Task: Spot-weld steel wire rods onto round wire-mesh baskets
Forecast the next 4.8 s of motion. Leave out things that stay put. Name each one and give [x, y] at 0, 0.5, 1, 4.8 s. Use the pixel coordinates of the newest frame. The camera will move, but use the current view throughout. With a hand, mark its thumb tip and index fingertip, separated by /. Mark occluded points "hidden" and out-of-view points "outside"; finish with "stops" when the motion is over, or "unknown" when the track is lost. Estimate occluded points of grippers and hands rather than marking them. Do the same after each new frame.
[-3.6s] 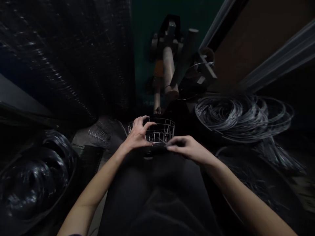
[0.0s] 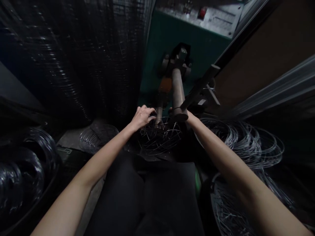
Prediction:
left hand: [156, 118]/[156, 115] [153, 118]/[152, 116] [154, 123]/[153, 122] unknown

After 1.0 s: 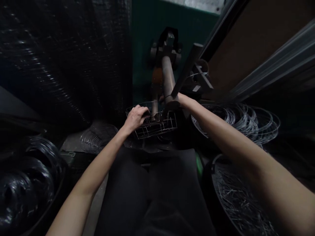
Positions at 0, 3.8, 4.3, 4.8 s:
oval wire hoop with crossbars: hidden hidden [202, 73] [184, 167]

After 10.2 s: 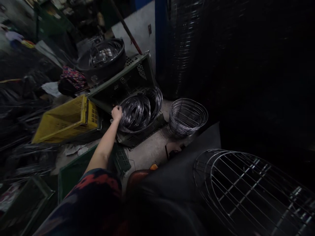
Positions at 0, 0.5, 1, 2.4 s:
oval wire-mesh basket frame: [256, 193] [256, 193] [256, 193] [265, 194]
thin steel wire ring: hidden [263, 145] [270, 203] [260, 192]
left hand: [119, 106]/[120, 106] [218, 147]/[221, 132] [235, 136]/[238, 137] [216, 152]/[219, 146]

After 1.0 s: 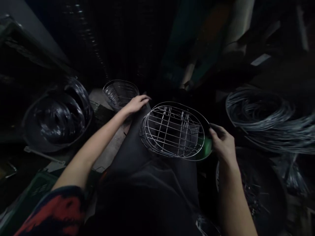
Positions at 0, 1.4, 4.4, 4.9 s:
oval wire-mesh basket frame: [171, 133] [175, 126] [198, 125] [189, 123]
short steel wire rod: hidden hidden [255, 183] [189, 134]
left hand: [150, 100]/[153, 100] [147, 117]/[148, 112] [169, 129]/[184, 103] [170, 132]/[178, 112]

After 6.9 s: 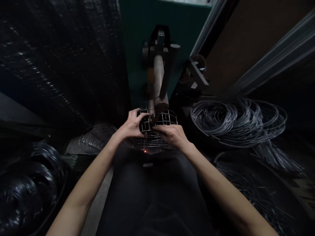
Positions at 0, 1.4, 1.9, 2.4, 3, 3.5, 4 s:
oval wire-mesh basket frame: [157, 128] [157, 139] [157, 136] [158, 133] [156, 129] [155, 127] [154, 126]
left hand: [145, 136]/[149, 114] [147, 155]/[145, 130] [151, 149]/[150, 128] [151, 144]/[151, 124] [151, 140]/[149, 117] [150, 131]/[147, 110] [150, 130]/[145, 111]
right hand: [156, 131]/[152, 127] [183, 164]/[181, 154] [160, 148]/[154, 142] [160, 142]/[153, 136] [159, 133]/[154, 128] [162, 122]/[161, 123] [161, 121]/[160, 122]

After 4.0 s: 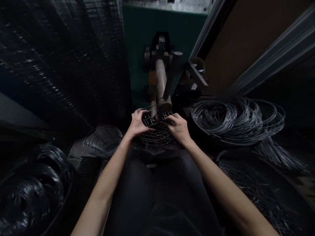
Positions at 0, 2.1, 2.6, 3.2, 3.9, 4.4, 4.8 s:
oval wire-mesh basket frame: [157, 127] [168, 144] [164, 145] [162, 142] [158, 132] [157, 135] [156, 129]
short steel wire rod: hidden hidden [196, 172] [162, 142] [160, 131] [159, 128] hidden
left hand: [154, 130]/[148, 112] [166, 159]/[155, 132] [161, 157]/[158, 135] [157, 153]/[155, 134] [155, 143]/[153, 125] [155, 141]/[152, 121] [155, 134]/[151, 115]
right hand: [164, 121]/[163, 122] [241, 181]/[239, 179] [195, 173]/[193, 169] [165, 153]/[159, 148] [163, 141]/[158, 138] [161, 136]/[157, 132] [165, 128]/[164, 127]

